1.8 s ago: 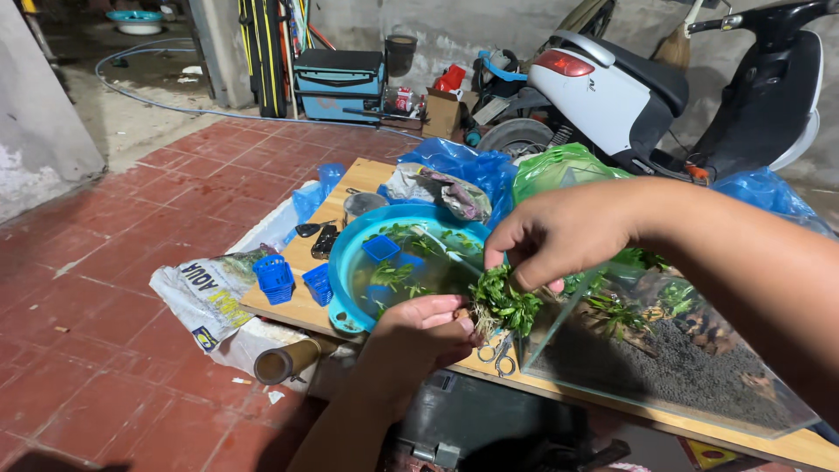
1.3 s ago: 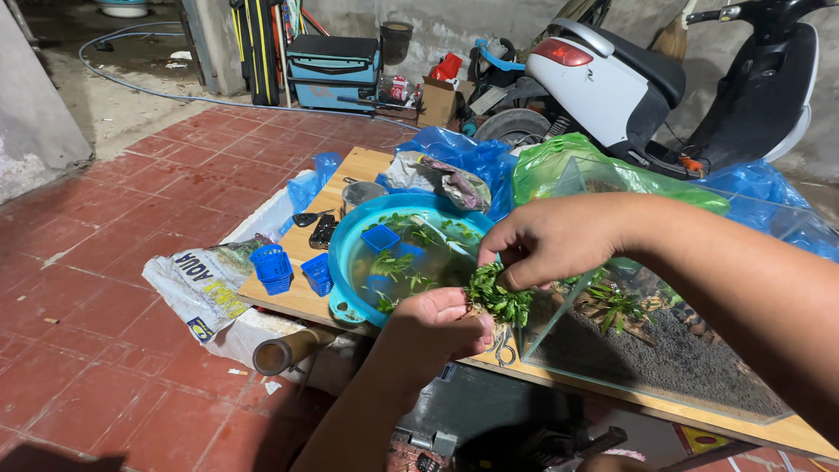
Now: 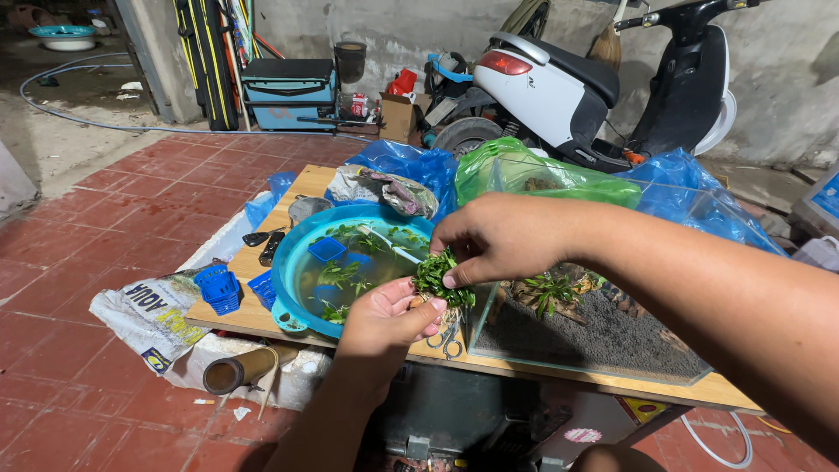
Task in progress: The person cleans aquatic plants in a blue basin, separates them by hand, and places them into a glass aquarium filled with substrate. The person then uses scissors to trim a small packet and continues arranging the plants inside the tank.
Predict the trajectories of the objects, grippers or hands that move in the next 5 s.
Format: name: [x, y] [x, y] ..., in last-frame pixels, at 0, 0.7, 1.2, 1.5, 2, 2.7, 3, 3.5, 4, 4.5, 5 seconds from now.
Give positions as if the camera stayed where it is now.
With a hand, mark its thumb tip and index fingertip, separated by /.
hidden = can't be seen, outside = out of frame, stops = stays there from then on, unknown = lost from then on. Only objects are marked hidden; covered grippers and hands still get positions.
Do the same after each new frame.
green aquatic plant clump with roots: [443, 282] [446, 277] [614, 118] [682, 206] [650, 256] [643, 260] [645, 261] [598, 189] [379, 231] [366, 260] [384, 236]
small brown stone: [421, 303] [421, 300] hidden hidden hidden hidden hidden hidden hidden hidden [380, 281]
left hand: [442, 303]/[440, 292] [441, 300]/[425, 285] [606, 148]/[560, 112] [669, 225]/[645, 203] [635, 281]/[620, 254] [630, 288]/[617, 265] [626, 287]/[616, 264] [589, 211]/[573, 191] [378, 253]/[363, 238] [372, 285]/[356, 254] [377, 276]/[366, 253]
right hand: [451, 286]/[439, 262] [451, 277]/[437, 254] [645, 110]/[636, 65] [702, 199]/[700, 175] [657, 252]/[658, 241] [656, 263]/[657, 261] [668, 262]/[663, 259] [625, 183]/[622, 174] [396, 223]/[392, 208] [372, 253]/[369, 246] [397, 222]/[392, 219]

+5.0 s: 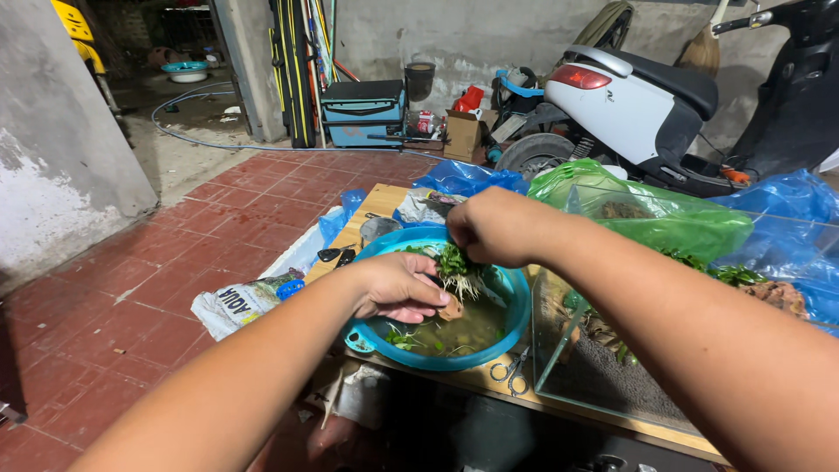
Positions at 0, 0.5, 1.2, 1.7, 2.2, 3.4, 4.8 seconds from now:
green aquatic plant clump with roots: [458, 265] [473, 252] [508, 373] [490, 361] [468, 354] [473, 369] [461, 363]
small brown stone: [450, 308] [452, 281] hidden hidden hidden hidden hidden
left hand: [448, 305]/[436, 278] [437, 283]/[438, 274] [490, 391]/[480, 366] [470, 375]/[474, 376] [448, 363]/[453, 361] [468, 383]/[455, 372] [442, 310]/[455, 311]
right hand: [471, 252]/[466, 247] [487, 237]/[482, 230] [528, 363]/[521, 354] [514, 351]/[507, 345] [491, 342]/[485, 338] [505, 368]/[500, 362] [474, 271]/[477, 278]

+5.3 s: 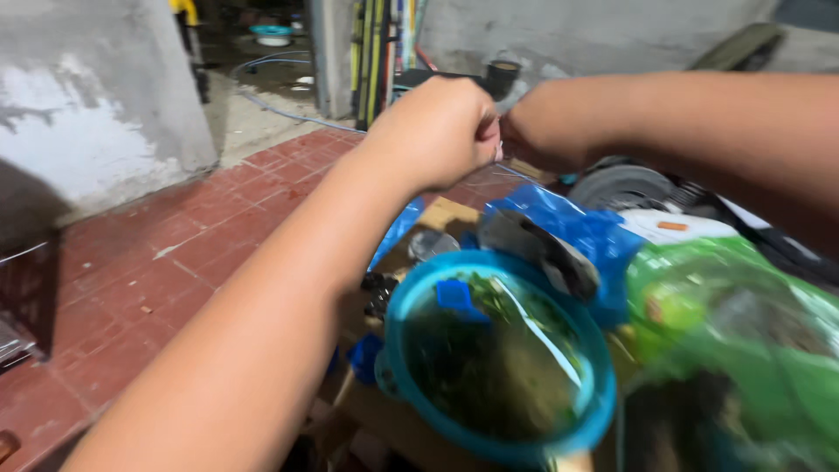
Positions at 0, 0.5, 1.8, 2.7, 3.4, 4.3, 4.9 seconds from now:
small red and white glue tube: hidden hidden hidden [443, 167] [528, 419] outside outside
white glue tube cap: hidden hidden hidden hidden [553, 393] outside outside
left hand: [486, 150]/[466, 155] [450, 148]/[445, 151] [434, 165]/[426, 176] [440, 168]/[435, 166] [525, 439]/[520, 437] outside outside
right hand: [511, 155]/[535, 154] [479, 152]/[503, 148] [448, 185]/[457, 197] [464, 171]/[463, 157] [550, 402]/[541, 390] [564, 463]/outside outside

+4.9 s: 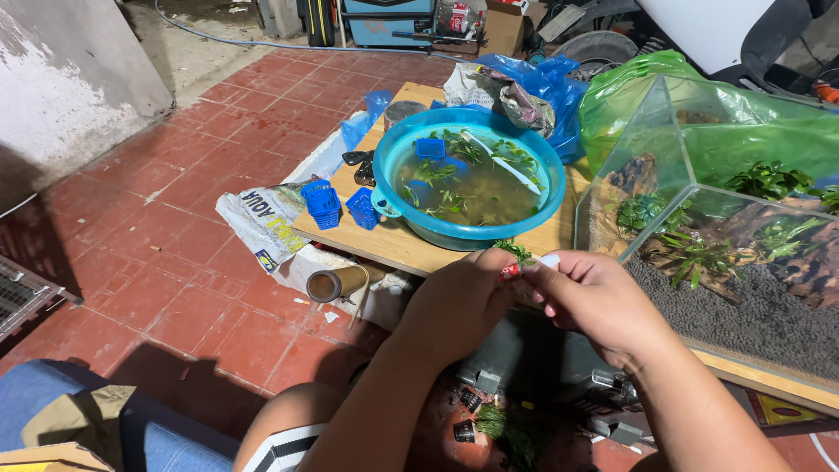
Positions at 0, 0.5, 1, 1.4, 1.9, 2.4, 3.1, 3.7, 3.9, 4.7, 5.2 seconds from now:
small metal scissors: [548, 293] [548, 293] [548, 293] [548, 293] [551, 287] [555, 280] [591, 292] [590, 291] [593, 292] [594, 283] [611, 282]
small red and white glue tube: [511, 271] [527, 276] [522, 281] [514, 262] [492, 266] [483, 262] [502, 270] [512, 295] [529, 302] stops
white glue tube cap: [545, 261] [559, 267] [557, 272] [550, 265] [527, 275] hidden hidden hidden hidden hidden hidden
left hand: [519, 289]/[514, 268] [520, 287]/[517, 277] [518, 290]/[514, 283] [517, 271]/[497, 284] [514, 259]/[518, 272] [491, 268]/[475, 283] [505, 280]/[500, 290] [515, 308]/[498, 310] [524, 320]/[511, 318] [517, 311]/[503, 313] [521, 314]/[515, 303]
right hand: [526, 267]/[524, 286] [541, 268]/[533, 281] [550, 285]/[544, 256] [561, 275]/[548, 250] [535, 268]/[535, 261] [538, 329]/[539, 298] [612, 292]/[602, 283] [629, 300]/[600, 264] [634, 307]/[604, 266] [647, 278]/[603, 259] [673, 260]/[663, 286]

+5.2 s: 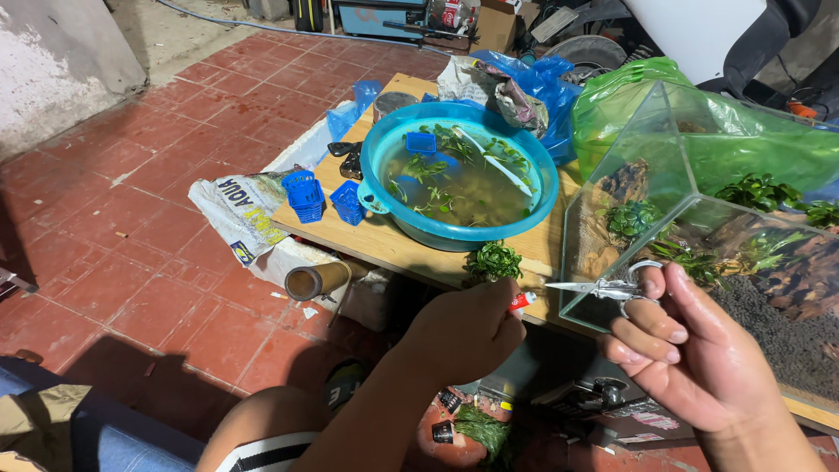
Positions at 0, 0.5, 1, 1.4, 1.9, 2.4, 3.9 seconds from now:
small metal scissors: [604, 287] [602, 286] [598, 289] [593, 291] [577, 300] [569, 307] [562, 320]
small red and white glue tube: [520, 302] [523, 295] [522, 300] [522, 300] [513, 308] [511, 321] [504, 327]
left hand: [512, 318]/[506, 306] [515, 314]/[501, 312] [513, 318]/[512, 297] [513, 318]/[510, 309] [519, 324]/[515, 321] [542, 331]/[507, 333] [511, 334]/[496, 335]
right hand: [671, 268]/[660, 294] [666, 269]/[631, 265] [655, 264]/[647, 291] [645, 269]/[635, 297] [626, 278]/[611, 308] [586, 304]/[563, 302] [549, 322]/[548, 325]

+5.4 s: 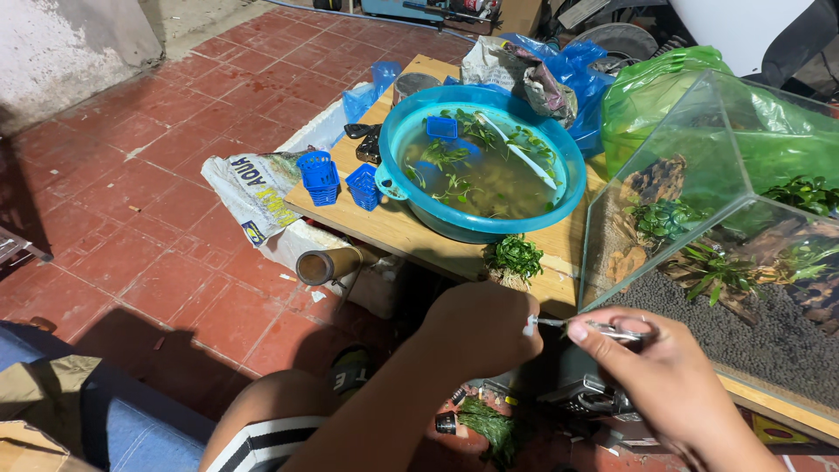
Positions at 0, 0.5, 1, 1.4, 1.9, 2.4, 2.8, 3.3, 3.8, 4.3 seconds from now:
small metal scissors: [596, 329] [599, 321] [580, 321] [570, 307] [575, 304] [584, 299] [569, 310] [570, 331] [580, 315] [592, 297]
small red and white glue tube: [530, 325] [531, 322] [514, 320] [495, 298] [495, 295] [510, 302] [505, 311] [501, 310] [517, 306] [509, 297]
left hand: [527, 332]/[513, 337] [524, 328]/[512, 334] [514, 333]/[497, 332] [513, 316]/[497, 304] [508, 309]/[493, 298] [510, 305]/[493, 301] [507, 325]/[490, 318] [503, 338]/[483, 333] [513, 314]/[499, 310] [502, 310]/[491, 311]
right hand: [576, 332]/[570, 332] [577, 323]/[583, 335] [560, 321]/[553, 319] [540, 304]/[535, 298] [545, 301]/[537, 301] [551, 298]/[551, 308] [547, 311]/[539, 311] [550, 334]/[536, 310] [557, 322]/[550, 311] [571, 301]/[567, 300]

